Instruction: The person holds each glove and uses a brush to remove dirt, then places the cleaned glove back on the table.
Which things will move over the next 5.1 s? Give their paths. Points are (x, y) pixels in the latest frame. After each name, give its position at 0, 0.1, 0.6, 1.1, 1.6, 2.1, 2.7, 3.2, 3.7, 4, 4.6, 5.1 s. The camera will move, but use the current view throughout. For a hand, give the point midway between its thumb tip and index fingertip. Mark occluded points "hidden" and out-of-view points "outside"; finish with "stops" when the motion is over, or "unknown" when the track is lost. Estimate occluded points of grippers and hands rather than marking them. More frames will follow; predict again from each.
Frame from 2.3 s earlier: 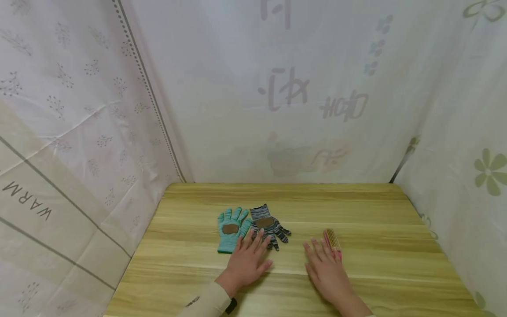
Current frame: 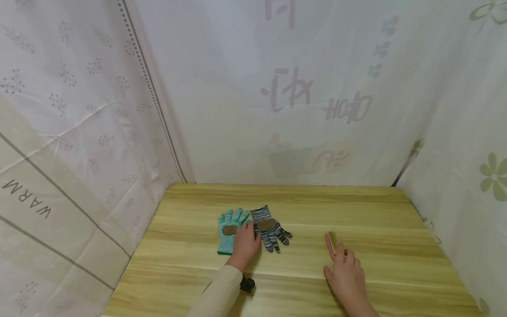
black and gray striped glove: (269, 227) (269, 227) (269, 228) (269, 227) (270, 230) (270, 235) (275, 238) (274, 239) (281, 237) (282, 239) (286, 242) (286, 242)
pink cleaning brush: (333, 247) (333, 247) (335, 250) (335, 251) (333, 251) (329, 251) (328, 250) (326, 249) (312, 241) (302, 239) (293, 238) (291, 236)
left hand: (266, 228) (266, 228) (264, 227) (265, 228) (267, 229) (264, 229) (273, 228) (271, 232) (277, 229) (284, 230) (292, 229) (292, 229)
right hand: (342, 254) (343, 255) (347, 263) (349, 270) (349, 269) (348, 268) (349, 269) (346, 266) (325, 248) (316, 251) (306, 250) (305, 250)

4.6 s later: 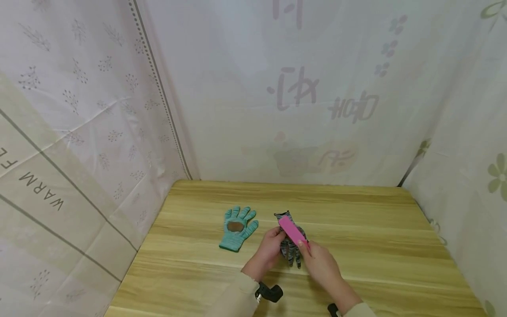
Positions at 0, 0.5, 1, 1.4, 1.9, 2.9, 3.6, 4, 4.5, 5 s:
pink cleaning brush: (296, 235) (295, 234) (295, 235) (295, 236) (297, 235) (300, 236) (302, 236) (302, 236) (293, 231) (285, 229)
left hand: (296, 227) (296, 227) (292, 228) (291, 228) (292, 228) (287, 225) (285, 224) (284, 224) (288, 225) (292, 225)
right hand: (310, 248) (308, 248) (309, 249) (309, 249) (312, 249) (315, 250) (318, 250) (318, 250) (306, 241) (299, 241)

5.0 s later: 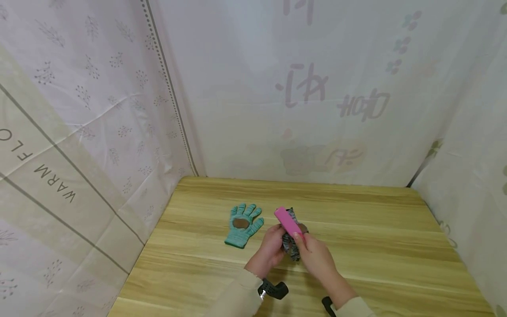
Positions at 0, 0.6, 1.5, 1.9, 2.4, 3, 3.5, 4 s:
pink cleaning brush: (292, 227) (298, 228) (301, 230) (302, 230) (303, 231) stops
right hand: (305, 240) (312, 242) (316, 244) (316, 244) (317, 245) (318, 246) stops

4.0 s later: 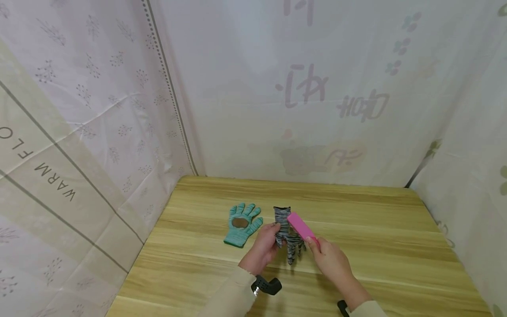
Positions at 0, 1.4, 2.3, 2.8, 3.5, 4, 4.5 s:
pink cleaning brush: (304, 232) (297, 230) (302, 230) (304, 231) (298, 227) (292, 227) (298, 228)
right hand: (320, 246) (311, 244) (317, 245) (319, 245) (312, 241) (306, 242) (313, 243)

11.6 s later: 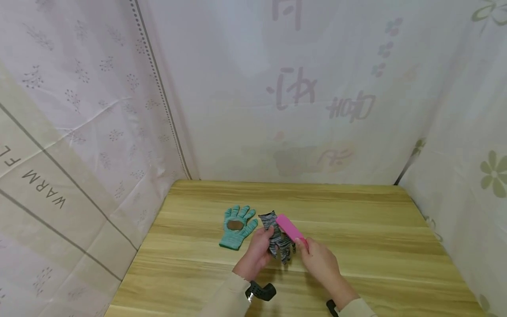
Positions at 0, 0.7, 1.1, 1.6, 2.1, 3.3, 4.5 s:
pink cleaning brush: (294, 232) (287, 230) (283, 230) (286, 231) (289, 233) (295, 231) (285, 229)
right hand: (308, 246) (302, 245) (298, 243) (301, 245) (304, 247) (308, 246) (300, 243)

